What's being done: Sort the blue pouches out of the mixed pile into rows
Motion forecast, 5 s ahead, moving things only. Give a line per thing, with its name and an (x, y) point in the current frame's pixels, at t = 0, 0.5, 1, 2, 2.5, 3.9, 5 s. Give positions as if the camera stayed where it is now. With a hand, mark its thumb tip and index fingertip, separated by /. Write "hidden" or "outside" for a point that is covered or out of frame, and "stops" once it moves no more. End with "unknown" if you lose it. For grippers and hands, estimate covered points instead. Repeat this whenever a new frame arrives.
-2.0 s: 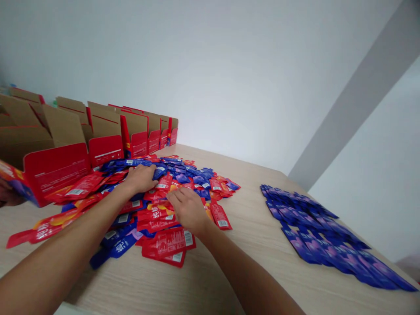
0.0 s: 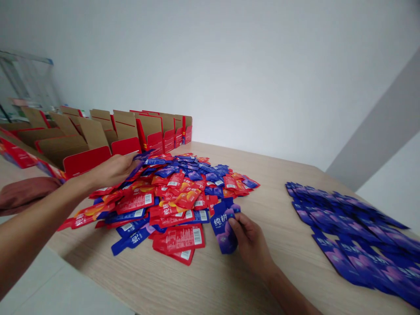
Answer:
blue pouch: hidden hidden (192, 157) (236, 219) (246, 226) (354, 212) hidden
blue pouch: hidden hidden hidden hidden hidden (247, 241) (336, 213)
blue pouch: hidden hidden hidden (227, 227) (227, 227) (232, 229) (239, 229)
blue pouch: (224, 227) (225, 227) (234, 221) hidden hidden hidden hidden
right hand: (229, 217)/(232, 233) (231, 216)/(234, 232) (240, 207)/(241, 221) (229, 226)/(234, 216) (242, 211)/(243, 203) (331, 203)/(342, 207) (319, 206)/(336, 211)

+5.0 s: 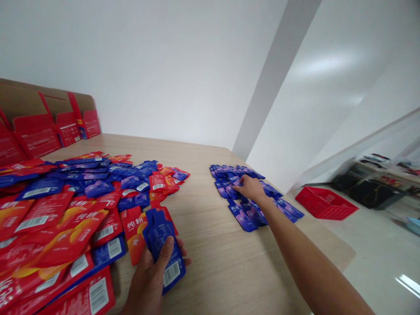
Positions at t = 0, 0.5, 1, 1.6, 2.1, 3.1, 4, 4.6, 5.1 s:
blue pouch: (164, 248) (167, 252) (175, 248) (202, 281) (206, 272) (289, 210) hidden hidden hidden
blue pouch: hidden hidden hidden (164, 251) (165, 255) (167, 253) (184, 246) (283, 211) hidden
left hand: (179, 236)/(171, 237) (164, 236)/(165, 233) (162, 238)/(164, 235) (170, 243)/(172, 241) (179, 246)/(174, 239) (180, 242)/(175, 238) (175, 247)/(185, 236) (190, 263)/(191, 234) (185, 301)/(193, 253)
right hand: (230, 184)/(239, 184) (174, 244)/(184, 234) (180, 281)/(182, 253) (200, 293)/(205, 257) (213, 303)/(210, 271) (288, 209)/(293, 213) (186, 266)/(186, 245) (284, 214)/(285, 215) (265, 205)/(266, 201)

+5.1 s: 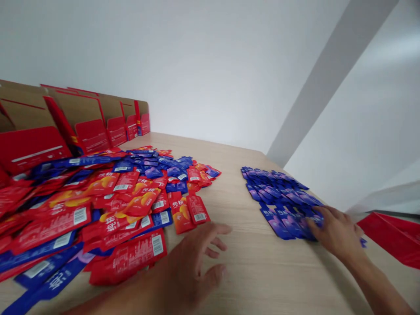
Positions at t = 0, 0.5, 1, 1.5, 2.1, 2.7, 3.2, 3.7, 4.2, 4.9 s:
blue pouch: hidden hidden hidden (154, 151) (234, 264) (226, 256) (311, 223) (313, 225) hidden hidden
blue pouch: hidden hidden hidden hidden hidden hidden (234, 263) (233, 261) (227, 251) (303, 224)
blue pouch: hidden hidden hidden hidden (220, 286) (210, 289) (217, 283) (217, 282) (216, 282) (220, 277)
left hand: (224, 264)/(230, 232) (151, 151)/(149, 144) (148, 167)/(158, 159) (154, 149)/(157, 146) (215, 282)/(236, 255) (198, 275)/(223, 261) (194, 276)/(235, 259) (190, 281)/(235, 262) (200, 272)/(215, 286) (207, 271)/(217, 286)
right hand: (308, 215)/(308, 212) (240, 233)/(239, 216) (242, 232)/(244, 214) (241, 230)/(242, 214) (240, 245)/(238, 242) (224, 271)/(223, 249) (303, 227)/(311, 227) (309, 225)/(318, 229) (232, 271)/(231, 258) (305, 229)/(307, 225)

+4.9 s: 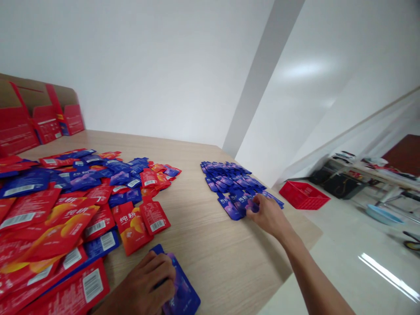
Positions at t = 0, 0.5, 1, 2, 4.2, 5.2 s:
blue pouch: (180, 287) (184, 281) (192, 265) (220, 177) hidden hidden
blue pouch: hidden hidden hidden hidden (161, 230) (231, 208)
blue pouch: hidden hidden hidden hidden (138, 226) (166, 271)
left hand: (166, 286)/(177, 298) (175, 285)/(177, 296) (166, 285)/(183, 285) (179, 285)/(178, 293) (151, 213)/(153, 207) (173, 251)/(172, 236)
right hand: (249, 209)/(251, 205) (203, 250)/(207, 234) (200, 289)/(195, 263) (214, 180)/(217, 176) (175, 254)/(166, 244) (231, 213)/(232, 207)

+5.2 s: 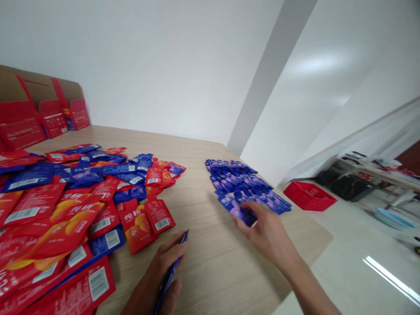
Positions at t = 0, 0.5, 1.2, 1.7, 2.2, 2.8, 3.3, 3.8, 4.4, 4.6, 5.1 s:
blue pouch: (238, 209) (254, 202) hidden hidden hidden hidden hidden hidden hidden hidden hidden
blue pouch: (171, 273) (170, 271) (166, 269) (236, 200) (235, 205) hidden hidden hidden hidden hidden hidden
left hand: (178, 253)/(177, 236) (182, 238)/(181, 235) (167, 241)/(172, 236) (179, 252)/(180, 237) (184, 270)/(183, 239) (145, 178)/(152, 167) (145, 158)/(142, 152) (155, 162)/(153, 159) (150, 163)/(147, 157) (151, 153)/(146, 148) (153, 155)/(148, 142)
right hand: (237, 214)/(238, 208) (254, 202)/(260, 202) (169, 292)/(172, 268) (233, 208)/(237, 205) (235, 205)/(240, 205) (197, 236)/(191, 225) (199, 235)/(193, 222) (200, 236)/(194, 222) (201, 234)/(194, 222) (201, 232)/(193, 222) (197, 232)/(192, 225)

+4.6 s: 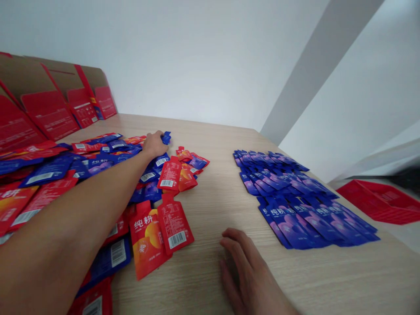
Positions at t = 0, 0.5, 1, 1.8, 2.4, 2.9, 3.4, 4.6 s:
bunch of blue pouches: (164, 140) (162, 144) (163, 217) (176, 289) (185, 295) (186, 292) (185, 294) (185, 298)
blue pouch: hidden (164, 175) outside outside outside (416, 275) outside outside
left hand: (169, 142)/(164, 136) (166, 147)/(160, 129) (178, 232)/(157, 201) (184, 310)/(169, 251) (195, 314)/(178, 253) (195, 311)/(177, 251) (192, 312)/(176, 251) outside/(179, 252)
right hand: (228, 258)/(217, 242) (223, 260)/(216, 248) (214, 307)/(204, 274) outside/(257, 310) outside (390, 261)/(411, 275) (384, 222)/(377, 230) (350, 210)/(351, 206)

